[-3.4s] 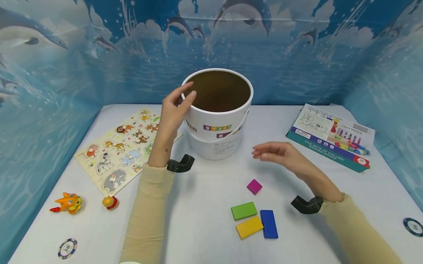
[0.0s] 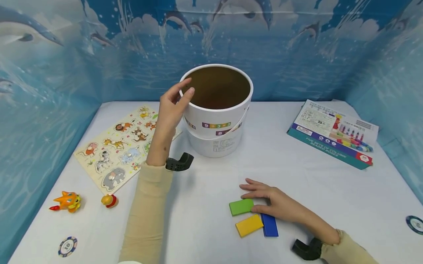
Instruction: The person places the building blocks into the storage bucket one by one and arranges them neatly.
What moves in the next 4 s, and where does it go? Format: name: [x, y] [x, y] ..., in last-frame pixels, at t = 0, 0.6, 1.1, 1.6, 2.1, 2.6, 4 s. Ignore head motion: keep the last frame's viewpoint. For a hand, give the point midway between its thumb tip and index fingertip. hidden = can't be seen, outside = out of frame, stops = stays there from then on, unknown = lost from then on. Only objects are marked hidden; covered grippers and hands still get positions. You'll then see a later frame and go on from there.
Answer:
green rectangular block: [242, 207] [248, 176] [222, 87] hidden hidden hidden hidden
blue rectangular block: [270, 224] [270, 224] [270, 224] [270, 224] [270, 224] [270, 224] [215, 85]
right hand: [251, 201] [259, 167] [228, 74] [218, 94] [268, 129] [272, 216] [220, 74]

